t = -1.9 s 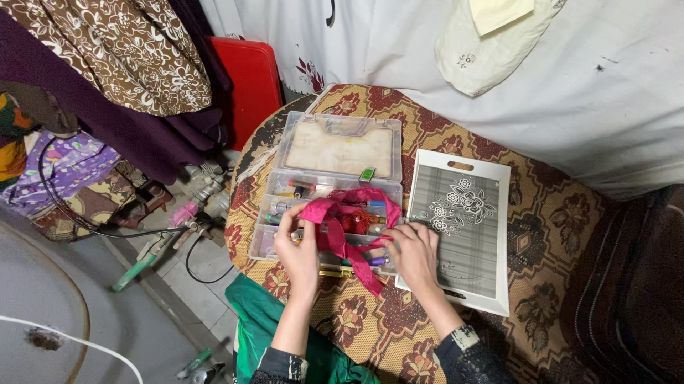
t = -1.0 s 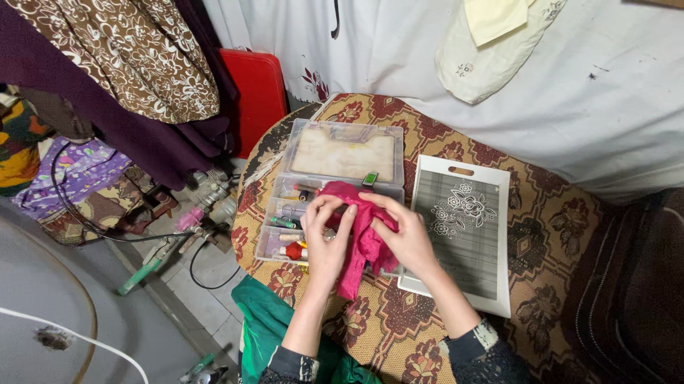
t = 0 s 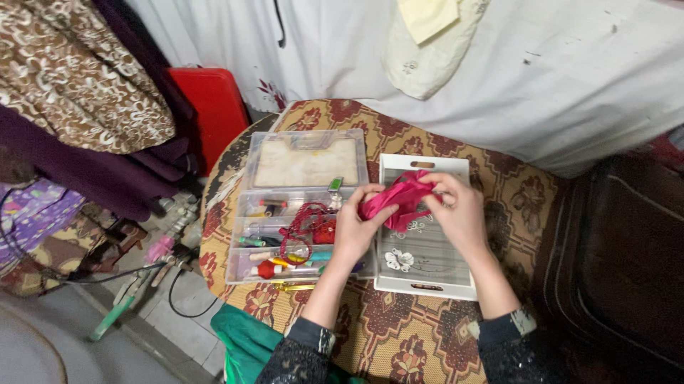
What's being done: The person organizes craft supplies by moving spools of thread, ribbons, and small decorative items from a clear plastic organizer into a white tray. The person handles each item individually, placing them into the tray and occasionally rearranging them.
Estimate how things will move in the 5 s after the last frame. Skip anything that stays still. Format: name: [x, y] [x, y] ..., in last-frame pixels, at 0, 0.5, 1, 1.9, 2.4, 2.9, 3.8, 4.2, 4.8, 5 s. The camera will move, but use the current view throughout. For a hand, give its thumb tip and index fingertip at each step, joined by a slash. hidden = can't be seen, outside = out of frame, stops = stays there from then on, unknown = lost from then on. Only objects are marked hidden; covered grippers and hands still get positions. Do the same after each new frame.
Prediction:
magenta satin ribbon: [400, 199] [422, 176] [432, 174] [432, 199] stops
green thread spool: [327, 269] [327, 269] [327, 269] [327, 269] [325, 273] [319, 266] [335, 241] [375, 237] [387, 249] [393, 255]
left hand: [392, 210]/[382, 190] [403, 181]/[396, 174] [413, 199]/[410, 190] [289, 274]/[279, 263] [286, 275]/[267, 257] [292, 274]/[282, 255] [301, 258]/[301, 248] [296, 238]/[297, 227] [379, 207]/[379, 192] [383, 201]/[385, 184]
right hand: [425, 195]/[421, 180] [440, 167]/[439, 155] [444, 175]/[447, 148] [346, 262]/[337, 250] [336, 278]/[327, 268] [329, 271]/[326, 259] [344, 249]/[340, 234] [380, 247]/[378, 231] [365, 258]/[367, 219] [349, 253]/[343, 246]

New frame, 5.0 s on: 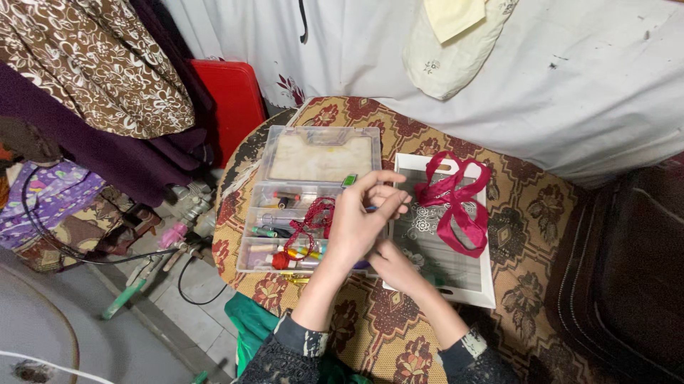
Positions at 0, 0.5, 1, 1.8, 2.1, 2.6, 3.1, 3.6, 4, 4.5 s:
green thread spool: [406, 253] [425, 271] [425, 271] [425, 271] [425, 271] [424, 270] [435, 223] stops
purple thread spool: [358, 265] [358, 265] [358, 265] [358, 265] [358, 265] [358, 265] [358, 265] [357, 252] [371, 240] [427, 263]
left hand: [401, 196]/[404, 180] [391, 215]/[401, 207] [341, 197]/[346, 202] [351, 146]/[359, 149] [410, 219]/[414, 218] [372, 237]/[374, 226] [325, 238]/[323, 227] [325, 241]/[329, 229] [353, 233]/[368, 240] [376, 251]/[375, 248]
right hand: [361, 248]/[356, 241] [424, 180]/[411, 191] [478, 143]/[476, 156] [452, 186]/[433, 185] [456, 228]/[450, 225] [427, 271]/[425, 273] [387, 253]/[385, 243] [365, 262]/[362, 250] [379, 249]/[379, 237] [432, 271]/[430, 261]

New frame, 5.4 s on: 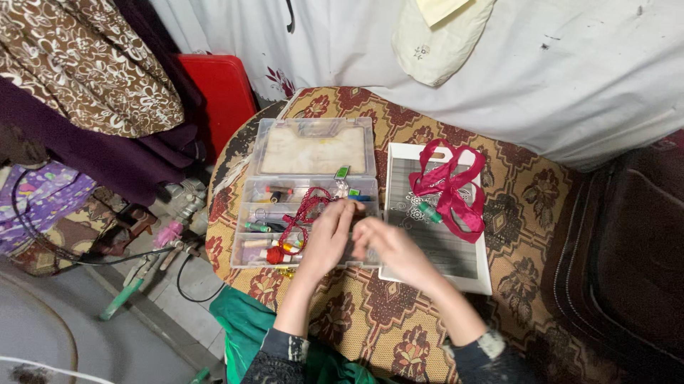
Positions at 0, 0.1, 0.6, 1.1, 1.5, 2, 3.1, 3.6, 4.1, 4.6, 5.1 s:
magenta satin ribbon: [449, 186] [449, 186] [449, 186] [449, 186] [449, 186] [449, 186] [449, 186] [449, 186] [452, 173] [434, 164] [437, 172]
green thread spool: [430, 211] [430, 211] [430, 211] [430, 211] [430, 211] [430, 211] [430, 211] [430, 217] [450, 245] stops
purple thread spool: [415, 263] [414, 265] [414, 265] [414, 265] [414, 265] [414, 265] [442, 259] [451, 250] stops
left hand: [349, 209]/[356, 208] [357, 217]/[365, 216] [361, 203]/[370, 205] [320, 178]/[331, 179] [436, 216]/[443, 220] [365, 132]/[380, 132] [435, 266]/[434, 254] [415, 265]/[420, 224] [426, 268]/[428, 248] [436, 261]/[438, 250] [431, 260]/[431, 223]
right hand: [366, 232]/[357, 238] [380, 217]/[370, 226] [387, 216]/[383, 193] [410, 199]/[395, 203] [454, 184]/[432, 172] [470, 210]/[468, 237] [457, 261]/[451, 255] [432, 223]/[425, 209] [456, 236]/[457, 208] [457, 186]/[454, 178] [481, 207]/[475, 178]

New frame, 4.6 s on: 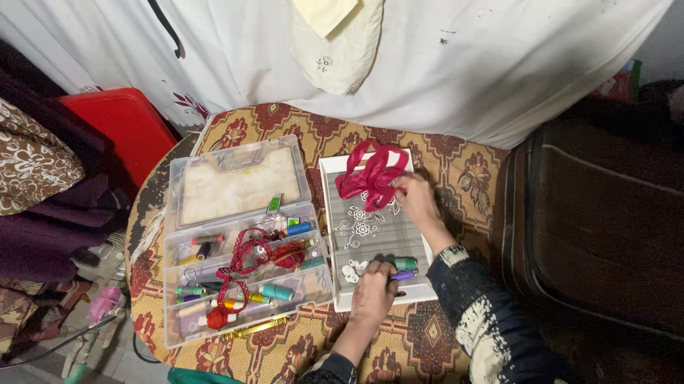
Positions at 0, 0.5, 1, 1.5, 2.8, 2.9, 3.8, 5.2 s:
green thread spool: [404, 263] [404, 263] [409, 277] [410, 285] stops
purple thread spool: [403, 275] [403, 275] [399, 293] stops
turquoise thread spool: [277, 291] [277, 291] [277, 291] [277, 291] [293, 291] [299, 285] [308, 282] [400, 203]
left hand: [392, 283]/[391, 271] [386, 284]/[378, 246] [384, 295]/[380, 268] [246, 312]/[240, 302] [264, 312]/[258, 288] [269, 308]/[263, 285] [242, 305]/[238, 301] [194, 318]/[186, 320]
right hand: [401, 193]/[396, 185] [425, 218]/[414, 188] [412, 295]/[400, 272] [283, 306]/[282, 288] [302, 308]/[300, 287] [306, 306]/[305, 282] [325, 286]/[319, 277] [415, 221]/[409, 210]

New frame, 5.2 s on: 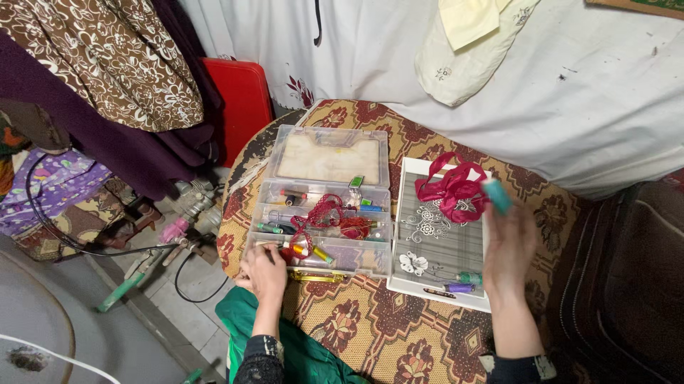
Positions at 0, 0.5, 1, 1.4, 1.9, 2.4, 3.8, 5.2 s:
turquoise thread spool: [496, 195] [435, 198] [453, 266] [420, 231] [420, 231] [420, 231] [413, 235] [456, 271]
left hand: [274, 248]/[267, 248] [370, 227]/[371, 247] [374, 248]/[371, 244] [430, 243]/[429, 242] [385, 194]/[381, 189] [367, 201]/[364, 199] [413, 252]/[418, 247] [300, 261]/[292, 249]
right hand: [512, 210]/[506, 201] [452, 208]/[444, 196] [462, 260]/[459, 253] [371, 271]/[366, 244] [443, 249]/[435, 261] [653, 233]/[627, 237] [421, 239]/[407, 227] [324, 272]/[330, 263]

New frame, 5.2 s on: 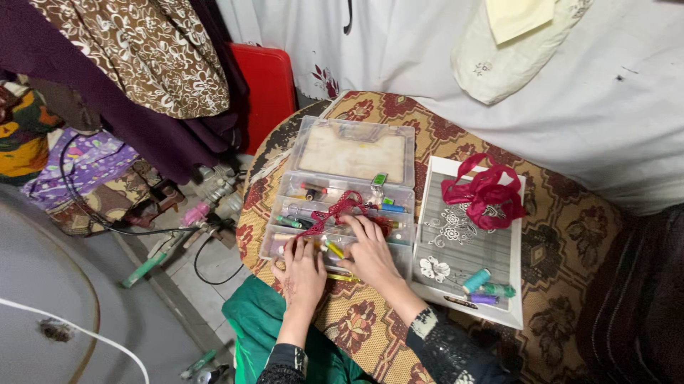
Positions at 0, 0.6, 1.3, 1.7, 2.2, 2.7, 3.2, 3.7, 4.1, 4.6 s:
yellow thread spool: [335, 250] [356, 257] [526, 228] [503, 255] [509, 259] [517, 266] [517, 266] [517, 266] [516, 264] hidden
left hand: [318, 255]/[311, 241] [331, 240]/[346, 229] [390, 247]/[394, 255] [397, 235]/[398, 242] [431, 241]/[431, 243] [448, 242]/[451, 243] [416, 218]/[413, 221] [481, 268]/[476, 268] [465, 315]/[460, 289] [436, 287]/[434, 283]
right hand: [342, 268]/[349, 259] [375, 273]/[376, 260] [526, 252]/[521, 246] [508, 276]/[514, 274] [462, 275]/[460, 269] [440, 275]/[428, 273] [566, 274]/[548, 284] [565, 217]/[559, 212] [518, 261]/[514, 260] [484, 241]/[483, 237]

